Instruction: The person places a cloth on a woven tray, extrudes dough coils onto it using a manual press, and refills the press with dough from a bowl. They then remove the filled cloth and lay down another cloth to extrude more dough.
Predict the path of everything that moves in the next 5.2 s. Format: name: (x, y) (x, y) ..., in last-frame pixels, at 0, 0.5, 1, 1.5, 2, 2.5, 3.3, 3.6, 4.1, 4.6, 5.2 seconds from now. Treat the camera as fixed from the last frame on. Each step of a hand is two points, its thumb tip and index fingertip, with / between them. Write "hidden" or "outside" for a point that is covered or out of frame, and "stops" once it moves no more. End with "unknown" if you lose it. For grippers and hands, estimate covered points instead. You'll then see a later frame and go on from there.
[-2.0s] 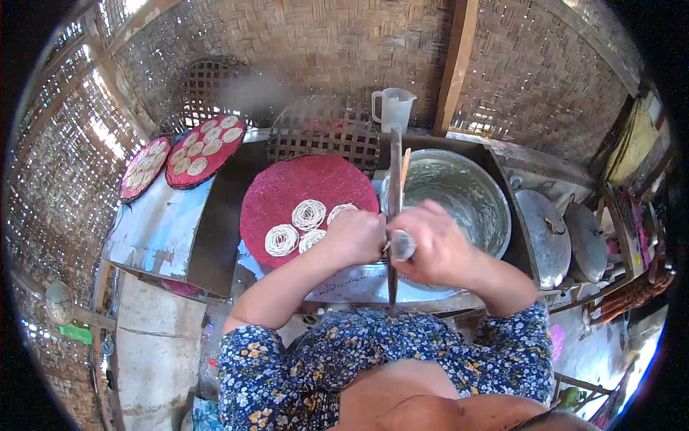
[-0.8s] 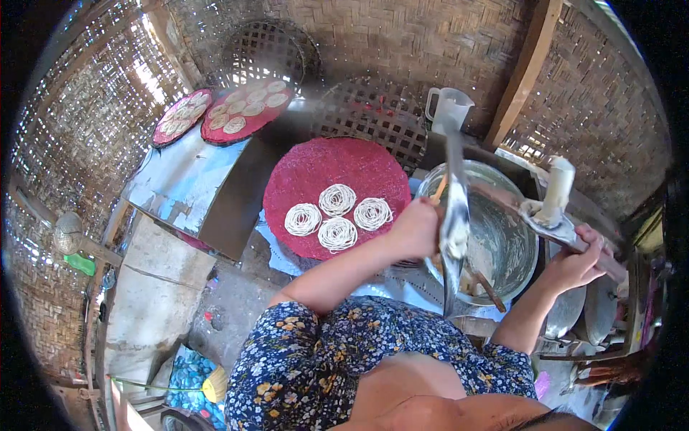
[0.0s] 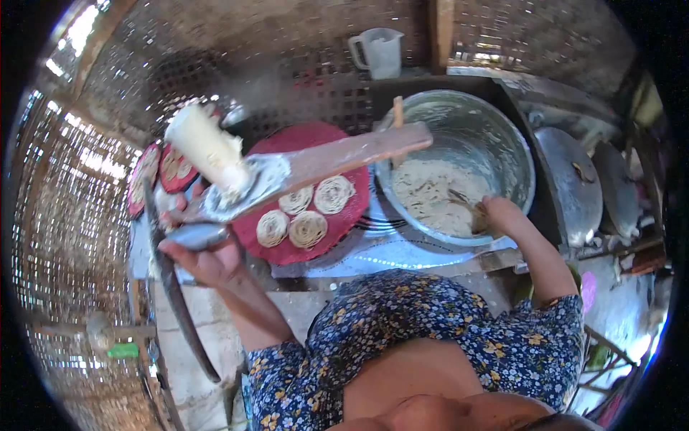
metal dough press barrel with handles: (167, 248) (193, 242) (224, 231) (252, 231) (381, 185) (396, 171) (397, 165) (360, 140) (373, 140) (375, 134) (249, 145)
wooden dough press plunger: (248, 179) (303, 209) (327, 212) (336, 229) (410, 210) (424, 200) (384, 222) (402, 184) (411, 183) (416, 187) (353, 173)
metal spatula with wooden handle: (465, 201) (510, 191) (493, 216) (480, 218) (510, 177) (493, 180) (489, 162) (469, 124) (450, 163) (443, 150) (499, 203)
left hand: (161, 255)/(166, 213) (212, 247)/(213, 203) (254, 229)/(247, 194) (295, 229)/(286, 207) (391, 190)/(381, 164) (402, 175)/(390, 152) (400, 169)/(389, 154) (364, 142)/(366, 128) (385, 148)/(379, 135) (387, 141)/(384, 130) (281, 150)/(279, 122)
right hand: (487, 212)/(488, 208) (524, 198)/(524, 199) (492, 219)/(494, 217) (471, 221)/(481, 221) (522, 188)/(508, 178) (463, 185)/(447, 168) (460, 174)/(453, 160) (501, 145)/(500, 130) (470, 177)/(472, 167) (461, 165)/(464, 157) (482, 190)/(490, 175)

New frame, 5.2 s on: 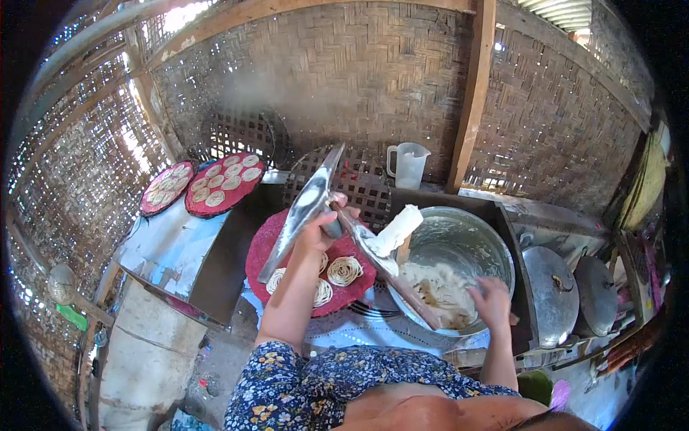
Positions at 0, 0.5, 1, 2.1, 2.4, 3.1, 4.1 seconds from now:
metal dough press barrel with handles: (310, 205) (333, 256) (333, 260) hidden hidden (273, 306) (328, 257)
wooden dough press plunger: (379, 251) (418, 268) (367, 249) (212, 320) (214, 312) (281, 280) (344, 240)
metal spatula with wooden handle: (479, 296) hidden hidden hidden hidden (449, 302) (449, 302)
left hand: (334, 218)/(337, 197) (357, 277)/(365, 228) (341, 273)/(339, 249) (227, 310)/(217, 299) (241, 309)/(227, 294) (289, 295)/(272, 275) (261, 198)/(284, 197)
right hand: (467, 286)/(476, 276) (453, 273)/(402, 249) (371, 301)/(370, 250) (375, 239)/(372, 241) (378, 251)/(376, 253) (368, 302)/(347, 303) (391, 263)/(378, 275)

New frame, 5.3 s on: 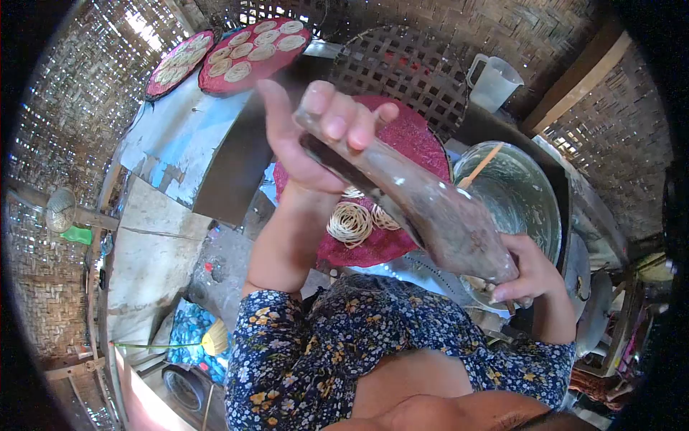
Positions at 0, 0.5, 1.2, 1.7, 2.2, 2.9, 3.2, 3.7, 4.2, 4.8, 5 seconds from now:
metal dough press barrel with handles: (377, 196) (423, 181) (459, 154) (342, 172) (217, 267) (329, 193) (413, 213) (392, 209) (387, 218) (386, 223) (407, 220)
wooden dough press plunger: (447, 221) (470, 202) (497, 175) (384, 184) (176, 260) (371, 180) (459, 199) (427, 201) (431, 222) (440, 232) (458, 235)
left hand: (264, 80)/(309, 117) (428, 129)/(452, 157) (408, 199)/(403, 178) (397, 192)/(383, 153) (227, 236)/(217, 212) (361, 202)/(347, 180) (336, 112)/(388, 92) (304, 94)/(348, 79) (261, 88)/(315, 63) (247, 101)/(313, 67) (296, 105)/(357, 86)
right hand: (492, 303)/(475, 240) (504, 282)/(492, 234) (514, 252)/(499, 214) (441, 270)/(421, 221) (450, 173)/(445, 182) (454, 280)/(413, 252) (494, 263)/(446, 254) (468, 236)/(454, 252) (486, 272)/(468, 263) (485, 281)/(470, 244) (497, 284)/(485, 255)

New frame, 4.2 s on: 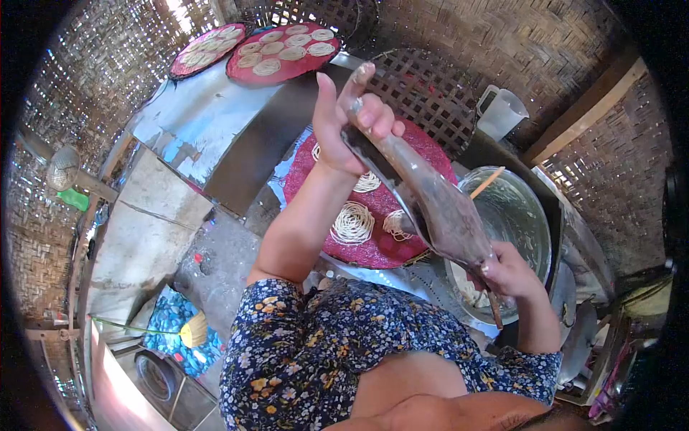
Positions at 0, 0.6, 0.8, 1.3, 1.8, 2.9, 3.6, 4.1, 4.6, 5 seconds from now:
metal dough press barrel with handles: (407, 207) (407, 209) (422, 213) (419, 201) (459, 174) (413, 148) (405, 141) (429, 158) (433, 146) (456, 135)
wooden dough press plunger: (445, 213) (452, 222) (465, 230) (463, 227) (488, 202) (446, 150) (443, 152) (466, 180) (464, 169) (481, 162)
left hand: (313, 78)/(367, 66) (305, 83)/(371, 68) (341, 99)/(397, 92) (445, 198)/(447, 205) (413, 224)/(419, 203) (321, 54)/(371, 43) (306, 43)/(362, 30) (395, 73)/(442, 85) (439, 157)/(441, 161) (425, 171)/(419, 163)
right hand: (487, 266)/(468, 264) (485, 277)/(470, 248) (494, 283)/(483, 261) (494, 278)/(489, 260) (515, 251)/(494, 244) (479, 184)/(480, 203) (476, 194)/(471, 196) (491, 220)/(489, 222) (491, 212)/(488, 214) (501, 205)/(494, 208)

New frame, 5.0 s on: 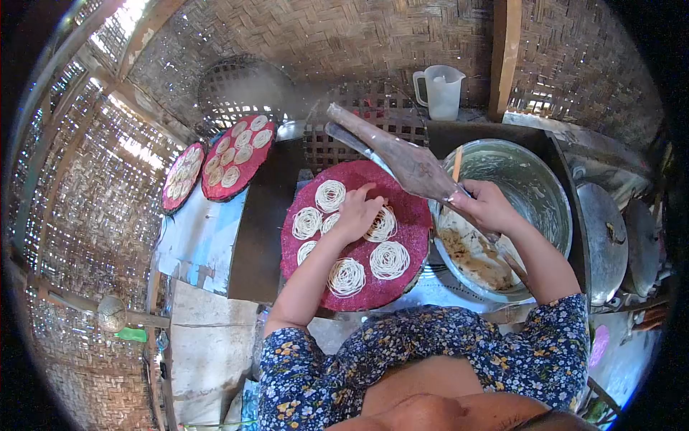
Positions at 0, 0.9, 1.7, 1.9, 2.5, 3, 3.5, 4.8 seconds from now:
metal dough press barrel with handles: (377, 162) (263, 329) (285, 347) (238, 302) (438, 302) (440, 253) (470, 236) (349, 265)
wooden dough press plunger: (415, 169) (232, 323) (248, 334) (274, 311) (512, 342) (559, 302) (550, 278) (422, 277)
metal spatula with wooden handle: (508, 259) (508, 259) (508, 259) (508, 259) hidden hidden hidden (540, 270)
left hand: (382, 202)/(379, 194) (217, 292)/(189, 288) (239, 315)/(252, 296) (286, 297)/(279, 286) (413, 292)/(410, 287) (441, 263)/(447, 241) (453, 247)/(456, 240) (383, 272)/(371, 235)
right hand: (451, 198)/(457, 199) (421, 196)/(424, 196) (410, 324)/(406, 319) (419, 310)/(411, 291) (459, 343)/(474, 338) (592, 275)/(617, 237) (566, 242)/(588, 225) (540, 276)/(542, 273)

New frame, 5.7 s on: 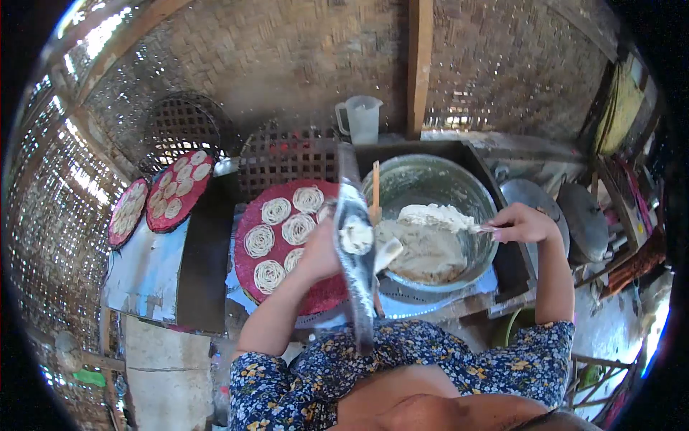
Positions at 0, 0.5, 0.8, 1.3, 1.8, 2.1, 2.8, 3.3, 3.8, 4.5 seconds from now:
metal dough press barrel with handles: (355, 237) (388, 233) (369, 220) (378, 227) (361, 209) (343, 197) (253, 204) (269, 269) (287, 261) (270, 310)
wooden dough press plunger: (382, 261) (374, 273) (391, 250) (370, 273) (389, 247) (382, 263) (338, 244) (366, 264) (292, 258) (291, 277)
metal spatula with wooden handle: (479, 228) (457, 209) (447, 222) (459, 213) (435, 201) (408, 249) (459, 251) hidden hidden hidden
left hand: (362, 247)/(358, 227) (402, 247)/(394, 222) (372, 232)/(364, 219) (383, 235)/(376, 219) (370, 219)/(366, 202) (347, 197)/(353, 189) (287, 218)/(284, 195) (303, 277)/(293, 214) (308, 281)/(293, 248) (180, 288)/(174, 182)
right hand: (494, 240)/(485, 231) (444, 230)/(451, 218) (447, 233)/(440, 221) (454, 229)/(454, 217) (457, 213)/(465, 202) (417, 254)/(426, 246) (448, 246)/(457, 233) (410, 264)/(339, 263) (321, 313)/(285, 262) (401, 304)/(350, 306)

